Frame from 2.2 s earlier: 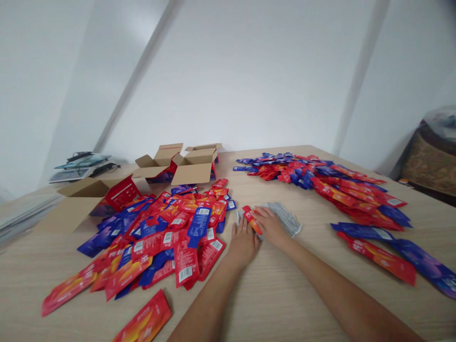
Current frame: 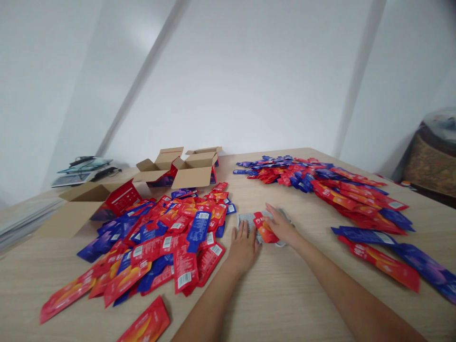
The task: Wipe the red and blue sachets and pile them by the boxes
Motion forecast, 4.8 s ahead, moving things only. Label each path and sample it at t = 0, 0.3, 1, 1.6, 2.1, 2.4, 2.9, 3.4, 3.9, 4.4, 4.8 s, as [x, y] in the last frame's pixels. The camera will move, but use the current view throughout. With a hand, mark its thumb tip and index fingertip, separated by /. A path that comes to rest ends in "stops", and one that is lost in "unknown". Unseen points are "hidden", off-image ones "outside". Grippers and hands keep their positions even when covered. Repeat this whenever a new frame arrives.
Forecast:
red sachet: [266, 229] [259, 220] [242, 198] [215, 211] stops
red sachet: hidden hidden hidden [283, 179] [288, 188] [280, 215] [273, 240] [282, 233] [271, 228] [258, 237] [260, 228]
left hand: [258, 241]/[255, 226] [258, 242]/[256, 227] [258, 242]/[256, 227] [258, 242]/[256, 228] [260, 245]/[262, 231] [266, 247]/[265, 231] [264, 245]/[261, 229] [268, 249]/[264, 230] [261, 250]/[259, 225] [267, 251]/[269, 235] [268, 248]/[261, 226]
right hand: [267, 217]/[263, 206] [262, 228]/[257, 222] [240, 200]/[236, 193] [285, 184]/[280, 176] [286, 187]/[285, 184] [268, 192]/[271, 197] [263, 224]/[263, 214] [277, 216]/[281, 200] [274, 208]/[275, 195] [256, 232]/[254, 222] [261, 224]/[258, 212]

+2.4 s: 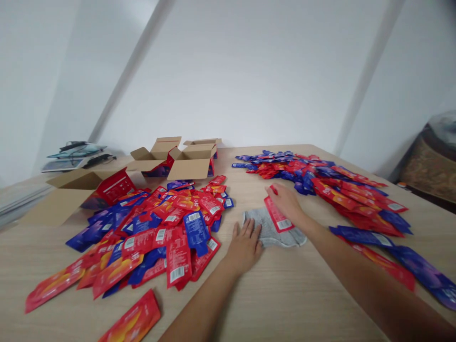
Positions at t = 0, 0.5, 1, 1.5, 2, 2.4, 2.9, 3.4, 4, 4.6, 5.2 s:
red sachet: [278, 212] [269, 237] [279, 230] [268, 225] [255, 233] [257, 225] [275, 217] [255, 222] [254, 220] [268, 210] [259, 222]
right hand: [268, 188]/[270, 193] [260, 220]/[261, 210] [275, 212]/[279, 197] [273, 205]/[274, 192] [253, 228]/[251, 218] [258, 220]/[255, 208] [276, 209]/[279, 193] [256, 221]/[259, 213] [256, 229]/[248, 220] [272, 217]/[261, 204] [262, 238]/[257, 228]

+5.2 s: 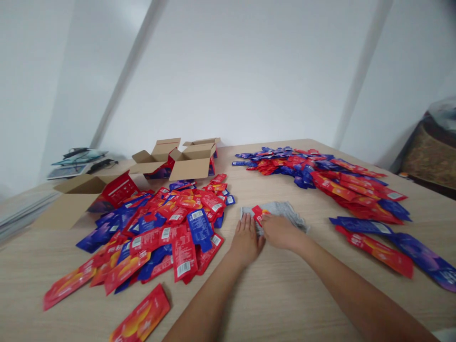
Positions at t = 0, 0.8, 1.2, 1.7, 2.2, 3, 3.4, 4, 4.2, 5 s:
red sachet: [260, 216] [273, 205] [255, 214] [260, 193] hidden hidden hidden hidden hidden hidden
blue sachet: hidden hidden hidden hidden hidden [279, 183] [259, 216] [268, 205] [264, 203] [269, 204]
right hand: [263, 231]/[258, 222] [276, 203]/[270, 189] [261, 224]/[253, 216] [260, 202]/[258, 196] [270, 174]/[273, 165] [287, 165]/[285, 164] [257, 212]/[256, 203] [271, 213]/[265, 206] [269, 210]/[262, 200] [275, 211]/[267, 202]

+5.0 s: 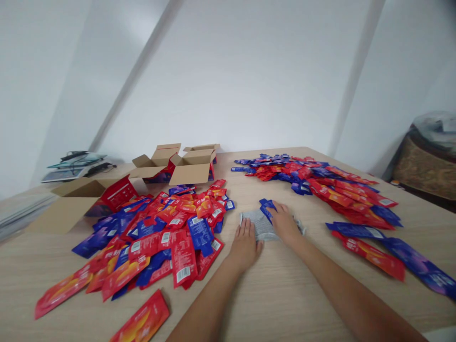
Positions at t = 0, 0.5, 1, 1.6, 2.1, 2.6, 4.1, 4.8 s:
blue sachet: [269, 210] [252, 217] [257, 199] [258, 223] [254, 203] [242, 194] [191, 202] [191, 202]
blue sachet: hidden hidden hidden hidden hidden hidden [283, 181] [247, 214]
right hand: [274, 216]/[267, 207] [261, 231]/[251, 223] [256, 211]/[254, 202] [266, 220]/[258, 215] [254, 210]/[256, 206] [238, 187]/[239, 185] [289, 187]/[288, 189] [256, 229]/[246, 219]

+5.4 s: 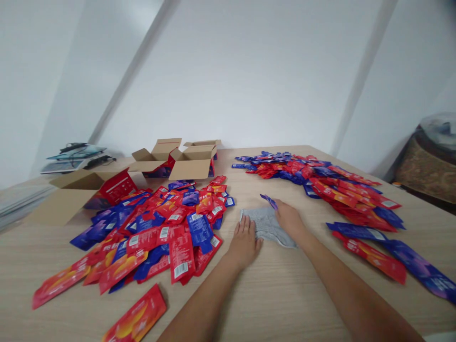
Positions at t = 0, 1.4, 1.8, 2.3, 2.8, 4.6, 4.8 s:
blue sachet: [270, 202] [260, 221] [255, 211] [257, 204] [264, 210] [239, 191] [207, 195]
right hand: [278, 209]/[273, 200] [265, 212]/[260, 207] [256, 219]/[251, 213] [265, 214]/[262, 202] [267, 206]/[261, 200] [241, 192]/[240, 186] [242, 190]/[239, 179]

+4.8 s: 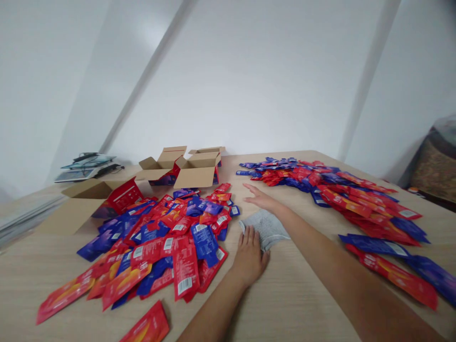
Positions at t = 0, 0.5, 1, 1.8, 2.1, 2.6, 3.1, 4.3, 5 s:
blue sachet: [320, 199] [319, 196] [283, 203] [276, 220] [266, 231] [270, 221] [265, 233] [252, 222] [257, 206]
left hand: [268, 252]/[260, 234] [260, 250]/[264, 241] [262, 243]/[262, 235] [264, 247]/[258, 233] stops
right hand: [248, 198]/[245, 187] [319, 202]/[317, 200] [290, 203]/[288, 208] [280, 225]/[273, 218] [273, 222]/[264, 212] [273, 230]/[265, 221] [274, 222]/[264, 208] [267, 225]/[256, 215] [264, 217]/[258, 209]

